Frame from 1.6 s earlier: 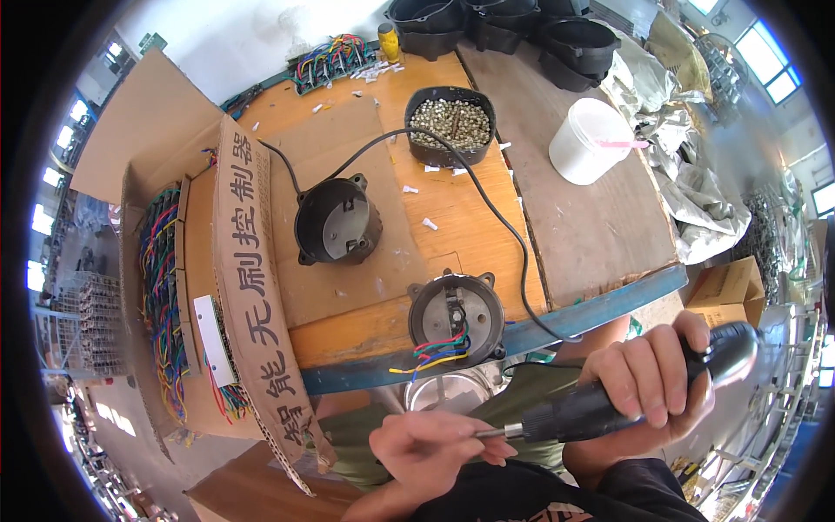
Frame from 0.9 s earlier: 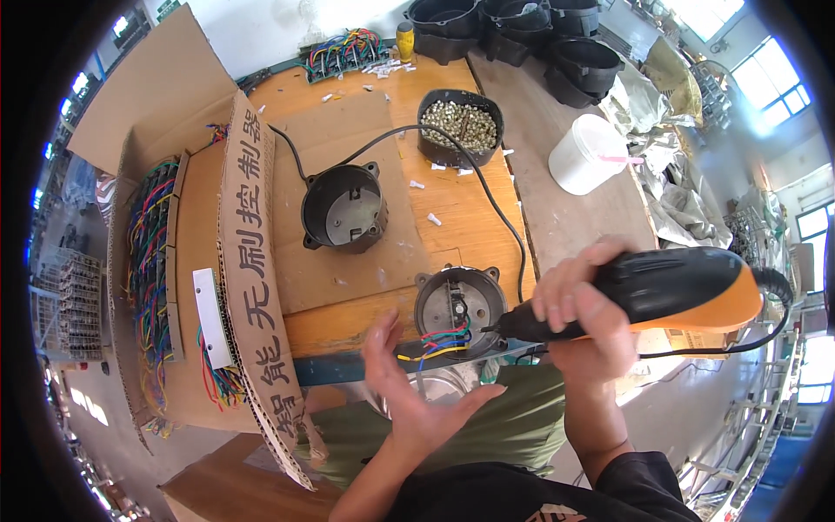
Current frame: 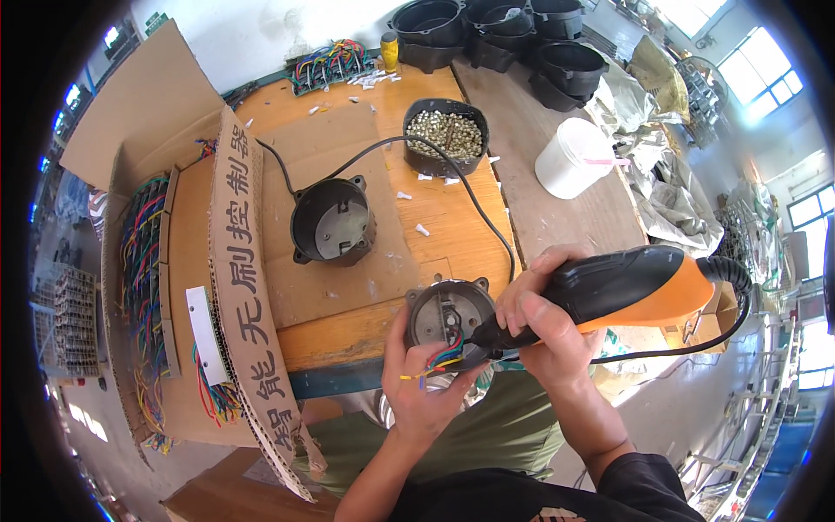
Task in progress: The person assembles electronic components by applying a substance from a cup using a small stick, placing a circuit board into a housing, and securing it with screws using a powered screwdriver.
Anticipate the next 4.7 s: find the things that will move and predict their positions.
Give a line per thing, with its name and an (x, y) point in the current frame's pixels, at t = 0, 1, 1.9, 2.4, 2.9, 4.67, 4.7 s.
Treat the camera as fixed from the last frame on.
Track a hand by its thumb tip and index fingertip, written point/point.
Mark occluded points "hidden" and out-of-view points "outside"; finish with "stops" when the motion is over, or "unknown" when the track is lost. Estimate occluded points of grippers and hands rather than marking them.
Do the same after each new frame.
orange and black electric screwdriver: (603, 295) (570, 327) (578, 249) (537, 232) (551, 233) (603, 203) (606, 206)
left hand: (481, 362)/(443, 343) (477, 355)/(405, 306) (469, 352)/(407, 294) (463, 355)/(402, 299) (466, 356)/(401, 299) outside outside
right hand: (527, 303)/(538, 264) (463, 336)/(477, 304) (489, 259)/(508, 221) (462, 259)/(484, 226) (471, 264)/(491, 229) (624, 185)/(602, 187) (623, 187)/(599, 190)

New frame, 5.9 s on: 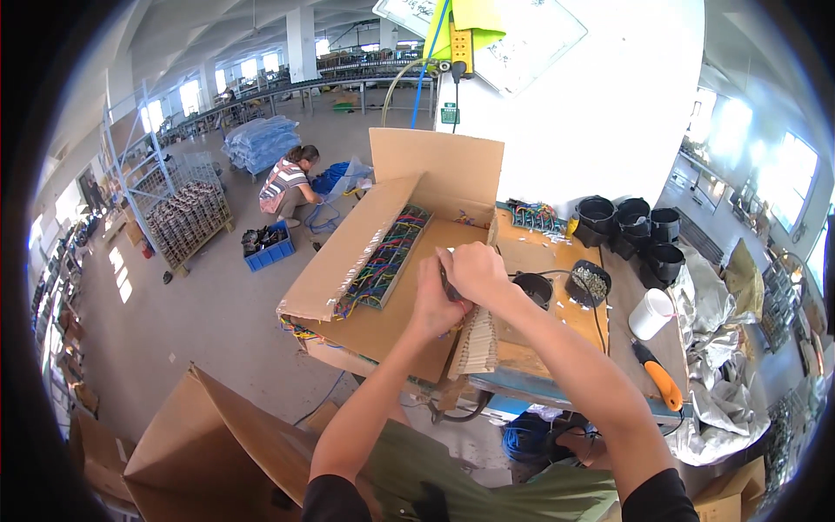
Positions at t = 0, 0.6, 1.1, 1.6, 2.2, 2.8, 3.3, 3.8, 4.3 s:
green circuit board with metal bar and wires: (453, 281) (482, 282) (491, 286) (485, 285) (494, 286) (517, 301) (624, 372) (618, 380) (610, 385)
green circuit board with wires: (447, 286) (479, 287) (481, 290) (462, 286) (464, 284) (427, 302) stops
left hand: (471, 294)/(449, 253) (487, 308)/(483, 254) (491, 313)/(495, 262) (490, 316)/(491, 260) (496, 319)/(494, 265) (506, 331)/(503, 286) (584, 326)/(569, 341) (622, 367)/(605, 375) (598, 379)/(589, 386)
right hand: (440, 247)/(462, 270) (485, 251)/(495, 269) (502, 257)/(504, 279) (507, 258)/(496, 285) (516, 260)/(500, 285) (532, 279)/(523, 296) (647, 347)/(622, 368) (630, 368)/(630, 363) (635, 364)/(627, 379)

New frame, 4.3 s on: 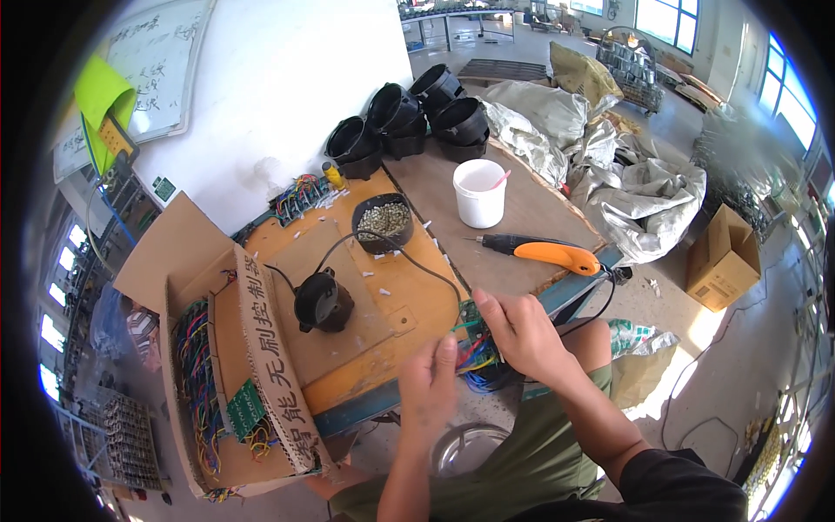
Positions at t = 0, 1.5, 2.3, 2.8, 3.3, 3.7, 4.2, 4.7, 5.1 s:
green circuit board with metal bar and wires: (478, 334) (479, 331) (472, 348) (399, 372) (396, 344) (441, 237) (454, 242) (444, 239) (447, 276)
pink plastic spoon: (500, 180) (500, 180) (500, 180) (498, 180) (497, 164) (511, 166) (513, 166) (511, 174) (490, 259)
left hand: (453, 343)/(454, 353) (524, 439)/(497, 457) (489, 402)/(455, 360) (443, 379)/(395, 337) (439, 352)/(401, 317) (482, 251)/(451, 234) (490, 253)/(463, 237) (484, 252)/(453, 230) (491, 297)/(453, 261)
right hand: (480, 303)/(491, 316) (493, 325)/(492, 337) (480, 328)/(489, 339) (496, 171)/(512, 168) (521, 148)/(521, 154) (540, 162)/(535, 167) (542, 160)/(535, 164) (542, 172)/(532, 175) (527, 239)/(517, 239)

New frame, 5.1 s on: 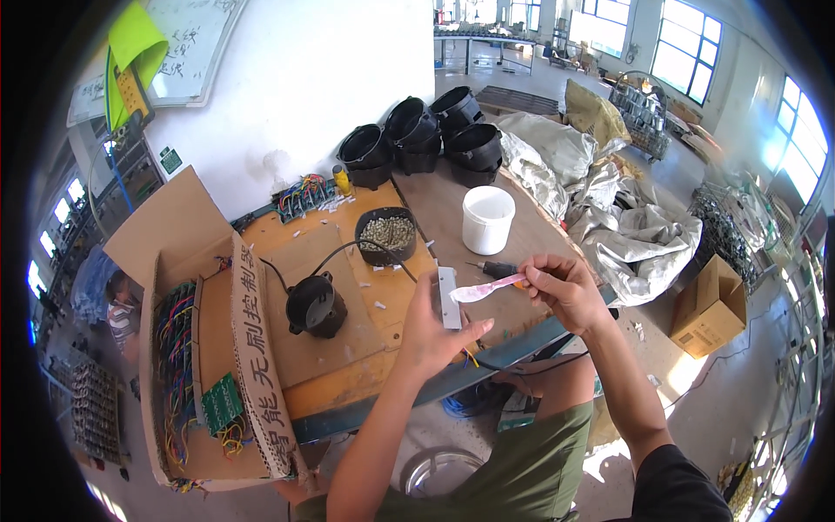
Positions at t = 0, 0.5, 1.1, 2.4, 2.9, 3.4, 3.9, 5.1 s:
green circuit board with metal bar and wires: (449, 298) (435, 343) (429, 357) (411, 372) (372, 405) (392, 424) (411, 419) (381, 441)
pink plastic spoon: (493, 286) (480, 321) (474, 332) (481, 245) hidden hidden hidden hidden
left hand: (490, 323)/(456, 283) (478, 368)/(441, 318) (475, 380)/(435, 325) (461, 399)/(420, 340) (413, 425)/(376, 370) (431, 444)/(388, 396) (460, 433)/(415, 404) (425, 459)/(390, 418)
right hand: (532, 270)/(522, 270) (520, 305)/(516, 307) (513, 320)/(508, 321) (523, 240)/(515, 239) (640, 250)/(640, 249) (552, 426)/(563, 420) (544, 342)/(552, 335) (634, 362)/(629, 366)

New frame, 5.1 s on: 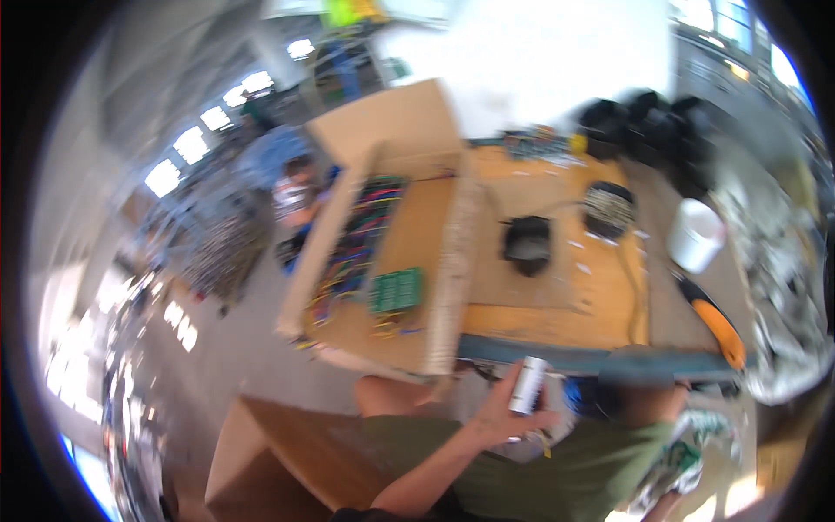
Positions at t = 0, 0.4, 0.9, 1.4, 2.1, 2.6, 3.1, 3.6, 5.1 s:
green circuit board with metal bar and wires: (527, 386) (499, 371) (508, 348) (577, 387) (617, 305) (610, 318) (604, 327) stops
round black housing: hidden (765, 435) (598, 321) (600, 318) (605, 321) (607, 326) (600, 332) (601, 330) (607, 326)
left hand: (552, 420)/(547, 370) (528, 406)/(518, 348) (548, 388)/(520, 324) (594, 411)/(602, 375) (597, 365)/(590, 283) (607, 369)/(579, 296) (604, 371)/(578, 300) (608, 373)/(578, 301) (581, 415)/(598, 424)
right hand: (726, 449)/(719, 450) (772, 440)/(770, 442) (585, 368)/(595, 342) (592, 420)/(597, 403) (643, 295)/(639, 301) (627, 305)/(626, 317) (612, 313)/(614, 320) (605, 316)/(612, 315) (608, 411)/(619, 400)

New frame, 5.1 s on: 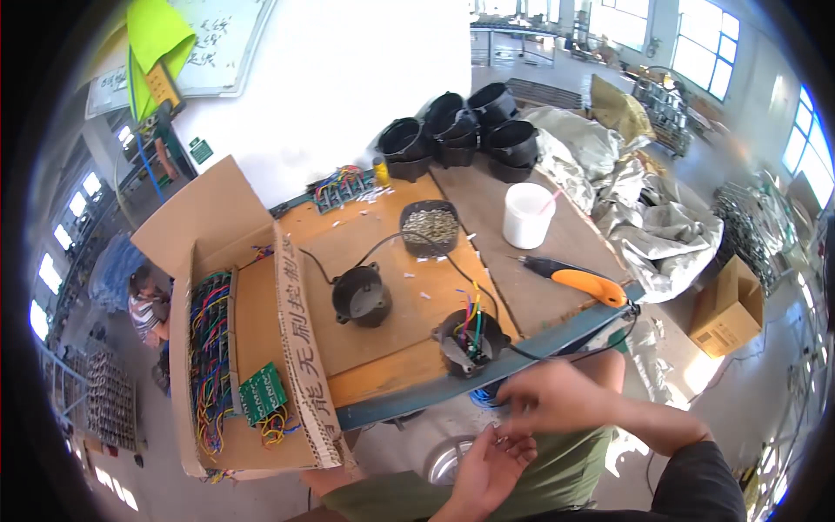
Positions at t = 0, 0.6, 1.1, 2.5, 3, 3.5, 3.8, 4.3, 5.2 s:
orange and black electric screwdriver: (578, 281) (575, 270) (590, 339) (505, 249) (483, 254) (481, 258) (481, 260) (487, 255) (481, 259)
left hand: (491, 427)/(513, 425) (484, 414)/(488, 411) (458, 418)/(469, 422) (487, 390)/(464, 382) (489, 359)/(429, 334) (480, 351)/(442, 334) stops
right hand: (513, 413)/(519, 398) (586, 248)/(564, 260) (621, 295)/(605, 277) (470, 273)/(473, 239) (442, 292)/(442, 265) (436, 299)/(441, 274) (436, 297)/(441, 278) (441, 293)/(445, 274) (438, 298)/(440, 279)

